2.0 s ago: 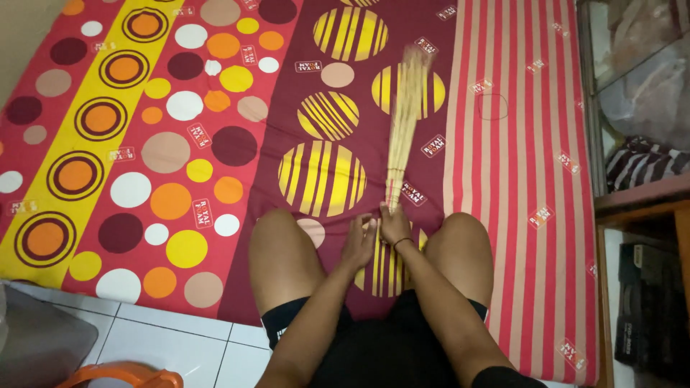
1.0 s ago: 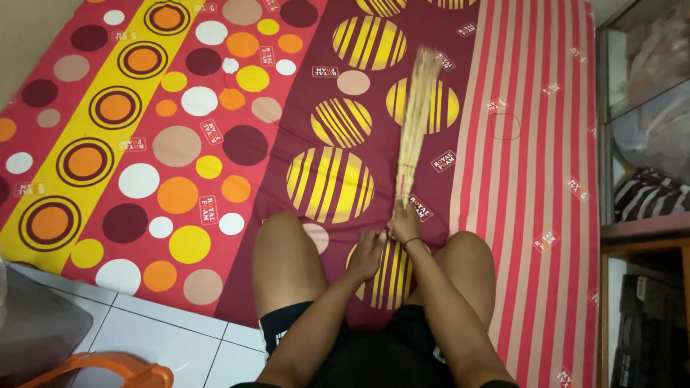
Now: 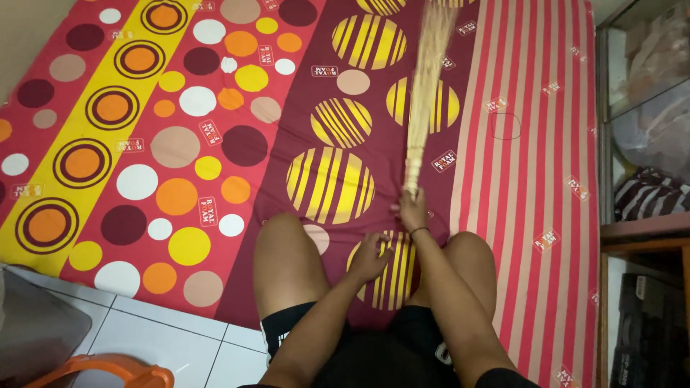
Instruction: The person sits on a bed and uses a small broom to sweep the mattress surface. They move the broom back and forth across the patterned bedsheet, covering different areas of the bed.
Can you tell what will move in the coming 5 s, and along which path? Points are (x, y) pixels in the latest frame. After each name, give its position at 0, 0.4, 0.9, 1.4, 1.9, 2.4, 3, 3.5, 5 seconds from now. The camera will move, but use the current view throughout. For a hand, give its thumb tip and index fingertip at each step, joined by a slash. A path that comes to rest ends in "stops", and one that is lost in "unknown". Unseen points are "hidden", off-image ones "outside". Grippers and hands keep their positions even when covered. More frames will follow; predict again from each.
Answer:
straw stick hand broom: (423, 97) (350, 124) (425, 125) (388, 120) (371, 96) (420, 86) (432, 79) (389, 76) (438, 90)
left hand: (392, 251)/(389, 241) (389, 250)/(385, 241) (385, 251)/(383, 235) (379, 186)/(374, 167) (365, 202)/(368, 169) (366, 205)/(368, 171) (367, 207)/(369, 173) (369, 208)/(372, 173) (362, 202)/(366, 168)
right hand: (403, 192)/(407, 196) (363, 208)/(371, 210) (416, 201)/(427, 201) (398, 193)/(402, 198) (384, 165)/(391, 173) (413, 162)/(420, 171) (417, 155)/(414, 166) (390, 148)/(388, 161) (416, 157)/(418, 168)

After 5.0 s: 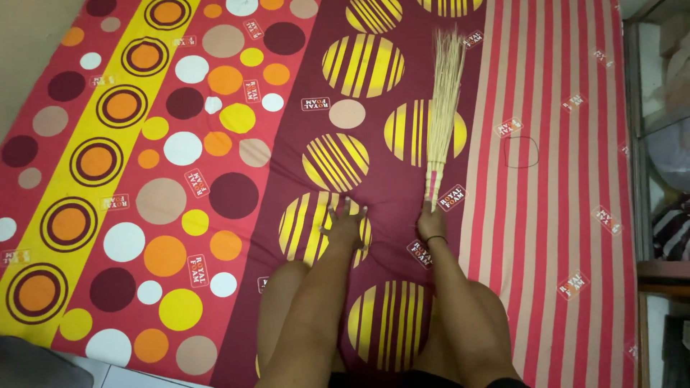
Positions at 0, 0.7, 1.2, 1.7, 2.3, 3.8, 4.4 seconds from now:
straw stick hand broom: (441, 124) (391, 75) (388, 63) (426, 45) (468, 71) (381, 29) (403, 126)
left hand: (363, 249)/(366, 209) (360, 215)/(357, 208) (378, 199)/(381, 163) (377, 202)/(379, 158) (375, 201)/(380, 158) (373, 198)/(379, 159) (374, 225)/(366, 204)
right hand: (419, 200)/(423, 208) (398, 158)/(399, 167) (397, 131)/(408, 134) (421, 105)/(426, 110) (452, 135)/(462, 145) (390, 93)/(396, 83) (407, 217)/(414, 201)

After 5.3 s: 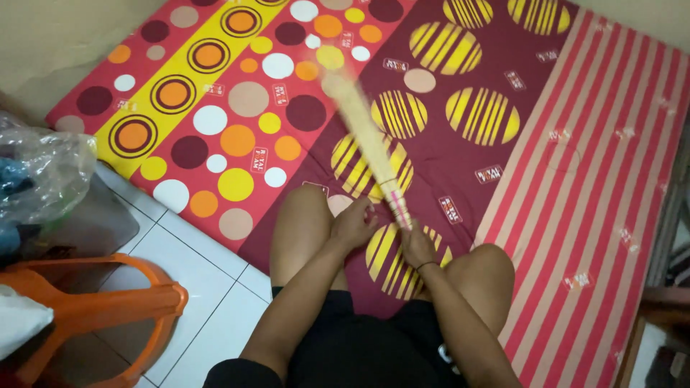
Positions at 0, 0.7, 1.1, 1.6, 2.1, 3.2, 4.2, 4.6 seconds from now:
straw stick hand broom: (369, 142) (347, 166) (504, 184) (549, 300) (568, 369) (614, 234) (560, 238) (526, 232)
left hand: (378, 221)/(373, 212) (382, 203)/(375, 198) (433, 219)/(429, 213) (507, 314)/(509, 303) (494, 309)/(495, 299) (512, 262)/(511, 263) (526, 262)/(517, 269) (525, 269)/(513, 272)
right hand: (399, 228)/(404, 229) (390, 254)/(398, 257) (486, 281)/(502, 284) (485, 362)/(484, 378) outside (524, 293)/(526, 300) (503, 315)/(488, 321) (496, 314)/(484, 323)

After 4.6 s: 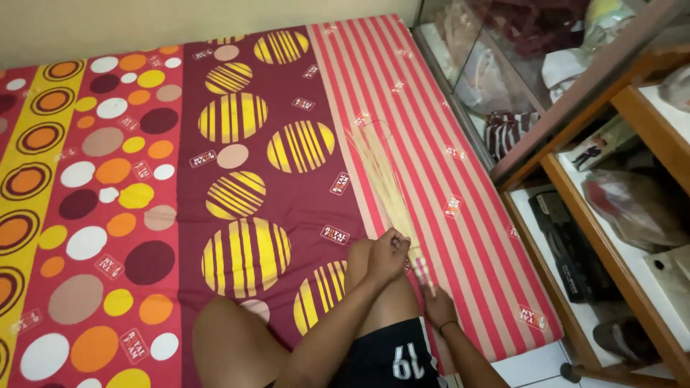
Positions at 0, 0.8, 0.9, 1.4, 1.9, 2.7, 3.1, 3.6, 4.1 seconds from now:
straw stick hand broom: (392, 205) (518, 142) (467, 140) (536, 143) (512, 134) (438, 198) (474, 119) (456, 125) (473, 93)
left hand: (406, 239)/(402, 247) (406, 241)/(404, 245) (404, 239)/(404, 244) (395, 231)/(401, 241) (392, 231)/(400, 242) (395, 249)/(385, 244) (400, 241)/(391, 239) (399, 239)/(387, 239) (365, 228)/(358, 200)
right hand: (424, 281)/(425, 292) (452, 250)/(452, 245) (438, 261)/(446, 257) (455, 244)/(446, 238) (451, 238)/(441, 226) (439, 265)/(440, 274) (449, 244)/(449, 237) (445, 234)/(431, 241) (434, 199)/(424, 205)

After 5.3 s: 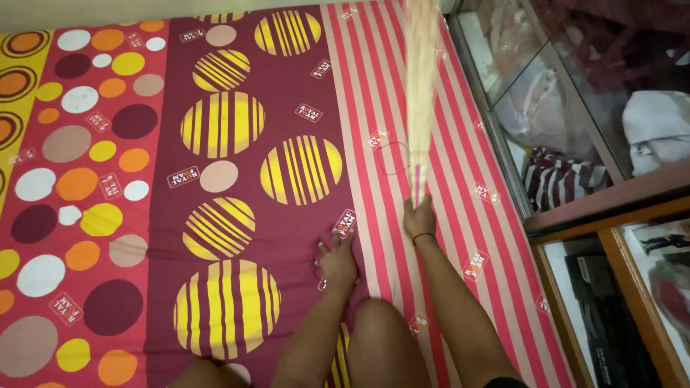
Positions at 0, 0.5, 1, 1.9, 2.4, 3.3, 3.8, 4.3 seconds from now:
straw stick hand broom: (420, 102) (456, 132) (385, 198) (323, 243) (181, 336) (303, 218) (246, 182) (323, 120)
left hand: (353, 283)/(350, 234) (353, 282)/(349, 234) (333, 311)/(329, 287) (272, 353)/(268, 334) outside (289, 340)/(274, 330) (286, 335)/(274, 321) (286, 339)/(283, 322)
right hand: (403, 199)/(417, 197) (432, 224)/(452, 223) (411, 300)/(428, 290) outside outside (319, 360)/(319, 335) (292, 297)/(303, 290) (329, 224)/(342, 221)

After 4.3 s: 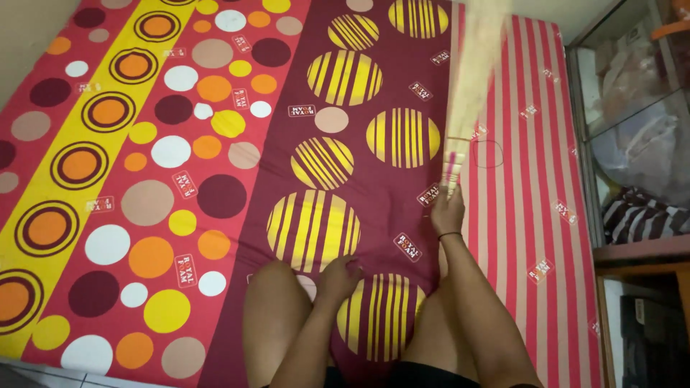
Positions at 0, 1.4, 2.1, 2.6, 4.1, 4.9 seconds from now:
straw stick hand broom: (467, 92) (436, 34) (322, 192) (257, 274) (261, 194) (258, 166)
left hand: (361, 270)/(358, 258) (346, 212)/(349, 199) (320, 243)/(310, 233) (216, 321)/(223, 319) (222, 359)/(228, 343) (233, 275)/(230, 295)
right hand: (438, 183)/(440, 187) (417, 130)/(429, 131) (375, 256)/(383, 255) (342, 260)/(362, 260) (307, 258)/(320, 252) (308, 263)/(314, 267)

